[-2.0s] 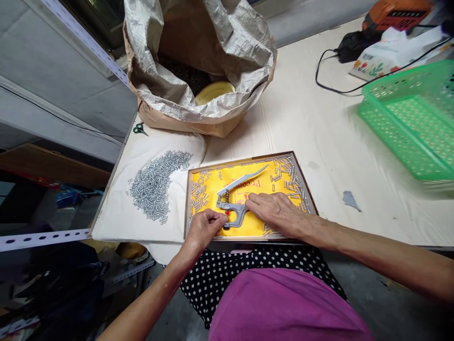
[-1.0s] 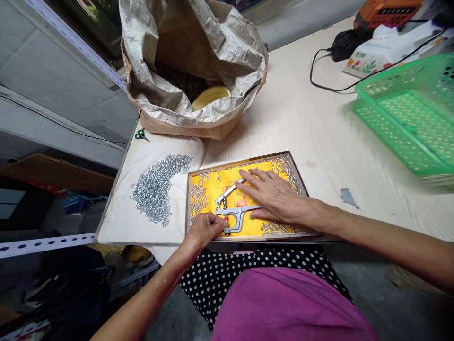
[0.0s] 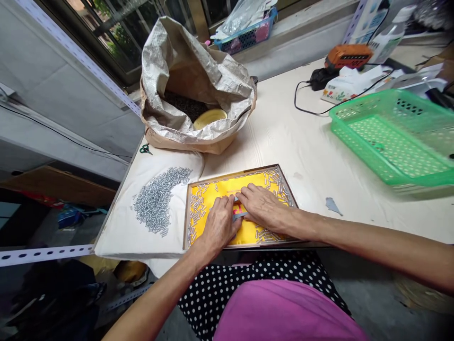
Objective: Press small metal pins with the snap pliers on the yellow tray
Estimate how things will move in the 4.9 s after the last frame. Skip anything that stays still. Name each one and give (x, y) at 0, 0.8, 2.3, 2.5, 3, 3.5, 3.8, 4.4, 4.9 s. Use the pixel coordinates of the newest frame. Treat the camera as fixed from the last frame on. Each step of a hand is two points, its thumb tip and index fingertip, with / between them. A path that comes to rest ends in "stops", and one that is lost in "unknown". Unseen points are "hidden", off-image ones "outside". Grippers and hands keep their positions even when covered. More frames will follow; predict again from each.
small metal pin: hidden hidden hidden (185, 205) (221, 219) (222, 223) (222, 223) (223, 224) hidden
left hand: (238, 216)/(237, 198) (216, 214)/(211, 222) (162, 197)/(166, 199) (183, 208)/(184, 208) (223, 218)/(220, 221) (225, 221)/(219, 228) (225, 222)/(221, 229) (226, 223)/(222, 229) (231, 218)/(228, 208)
right hand: (243, 210)/(239, 202) (239, 214)/(239, 208) (244, 209)/(247, 212) (245, 208)/(247, 212) (245, 207)/(247, 214) (245, 209)/(245, 214) (245, 210)/(245, 215) (245, 216)/(239, 188) (246, 214)/(245, 196)

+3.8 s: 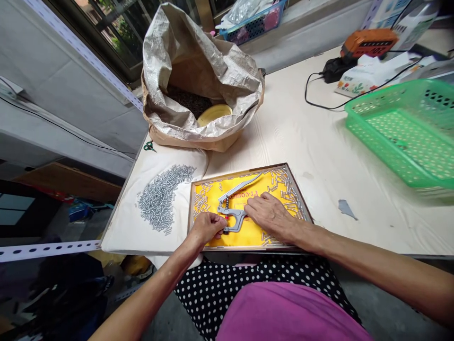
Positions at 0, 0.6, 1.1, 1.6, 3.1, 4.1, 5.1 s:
silver snap pliers: (238, 208) (239, 208) (239, 209) (248, 206) (238, 210) (247, 214) (247, 217)
left hand: (230, 223)/(225, 229) (231, 223)/(226, 230) (236, 219)/(232, 209) (252, 208)/(250, 201) (228, 220)/(221, 231) (240, 229)/(234, 237) (239, 237)/(228, 242)
right hand: (250, 211)/(250, 216) (250, 216)/(244, 188) (251, 215)/(251, 196) (251, 206)/(251, 202) (252, 214)/(254, 220) (266, 223)/(266, 228) (267, 223)/(267, 227)

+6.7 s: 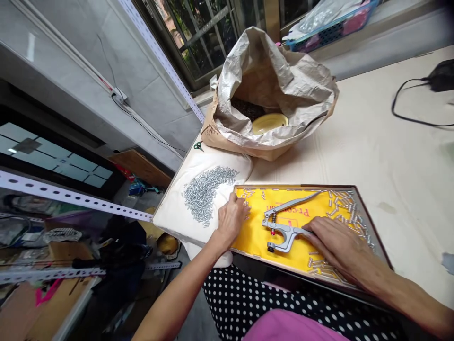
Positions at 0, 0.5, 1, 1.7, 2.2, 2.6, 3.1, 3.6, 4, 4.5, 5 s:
left hand: (242, 204)/(241, 205) (214, 195)/(213, 197) (213, 194)/(214, 196) (275, 240)/(266, 239) (275, 240)/(268, 242) (278, 242)/(271, 244) (276, 242)/(270, 247) (283, 238)/(277, 225) (290, 228)/(292, 208) (285, 223)/(290, 214) (282, 237)/(283, 230)
right hand: (305, 235)/(308, 238) (300, 235)/(304, 238) (299, 234)/(303, 239) (304, 235)/(300, 239) (302, 234)/(296, 236) (298, 235)/(295, 227) (297, 239)/(291, 204) (297, 234)/(289, 213) (302, 220)/(295, 215) (292, 219)/(294, 205) (301, 207)/(300, 211)

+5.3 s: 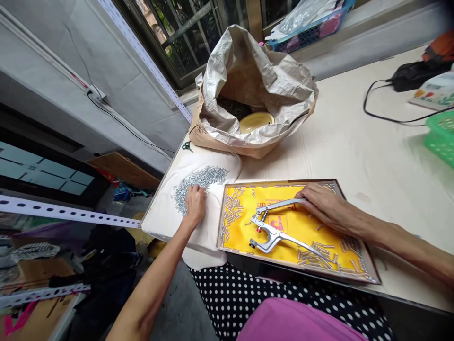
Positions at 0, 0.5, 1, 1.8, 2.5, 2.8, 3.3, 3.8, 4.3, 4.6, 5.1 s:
silver snap pliers: (275, 227) (280, 232) (276, 226) (276, 213) (274, 216) (273, 216) (274, 218) (275, 218) (275, 223) (276, 222) (281, 219)
small metal pin: hidden hidden (255, 225) (255, 223) (261, 229) (261, 231) (262, 235) (262, 234) (263, 239) (263, 240) hidden
left hand: (205, 193)/(207, 194) (201, 191)/(206, 194) (257, 226)/(256, 227) (254, 225)/(256, 225) (267, 229)/(256, 235) (270, 232)/(255, 237) (272, 235)/(257, 238) (273, 233)/(256, 240) (274, 240)/(256, 245) (274, 239)/(256, 245) (283, 231)/(283, 207)
right hand: (299, 202)/(298, 206) (292, 206)/(294, 209) (286, 234)/(285, 236) (291, 221)/(290, 227) (291, 222)/(288, 227) (289, 222)/(286, 226) (283, 234)/(274, 202) (284, 228)/(273, 201) (280, 226)/(278, 210) (288, 235)/(279, 196) (291, 229)/(287, 209)

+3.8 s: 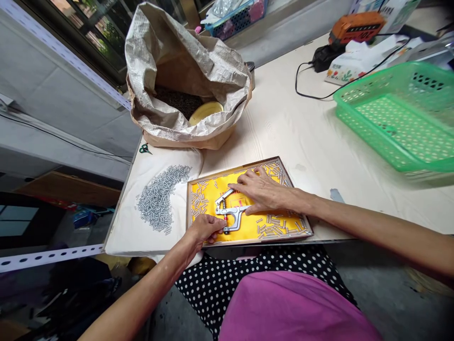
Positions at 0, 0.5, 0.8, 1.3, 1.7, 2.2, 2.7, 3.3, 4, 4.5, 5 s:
silver snap pliers: (236, 206) (236, 210) (238, 209) (241, 205) (244, 201) (240, 203) (233, 208) stops
small metal pin: hidden hidden hidden hidden hidden hidden hidden hidden (178, 192) (223, 220) (225, 222)
left hand: (234, 220)/(222, 231) (236, 226)/(223, 235) (235, 226)/(223, 235) (244, 215)/(241, 193) (244, 205)/(242, 204) (246, 219)/(246, 210) (186, 209)/(189, 205) (172, 193)/(175, 195) (181, 195)/(184, 194) (226, 217)/(223, 221) (228, 222)/(225, 226)
right hand: (245, 213)/(233, 190) (240, 212)/(238, 197) (249, 217)/(237, 184) (250, 211)/(245, 194) (247, 200)/(248, 200) (250, 194)/(249, 189) (242, 213)/(248, 210) (246, 214)/(251, 218) (245, 209)/(251, 211) (250, 208)/(252, 212) (250, 208)/(250, 211)

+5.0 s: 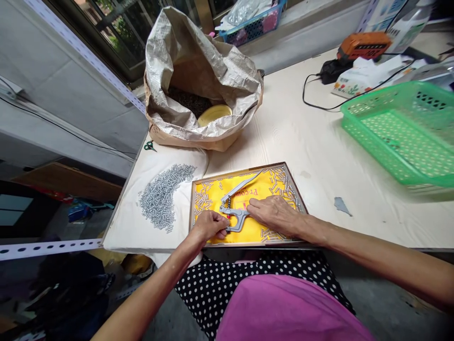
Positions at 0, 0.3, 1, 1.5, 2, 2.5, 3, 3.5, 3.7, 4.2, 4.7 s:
silver snap pliers: (240, 207) (240, 207) (239, 207) (247, 203) (244, 203) (233, 196) (246, 203) (243, 209) (243, 208) (242, 212) (242, 212)
left hand: (231, 223)/(228, 227) (232, 222)/(228, 226) (234, 217)/(230, 211) (245, 211)/(247, 198) (240, 208)/(240, 199) (212, 215)/(212, 215) (178, 198)/(181, 196) (177, 189)/(180, 192) (174, 190)/(179, 193) (172, 203)/(176, 205) (174, 207)/(175, 207)
right hand: (255, 210)/(254, 214) (249, 219)/(248, 203) (251, 213)/(238, 190) (254, 205)/(251, 198) (249, 211)/(248, 197) (246, 203)/(251, 205) (262, 211)/(267, 215) (256, 213)/(261, 216) (257, 216)/(260, 216) (175, 200)/(172, 200) (168, 205)/(173, 207)

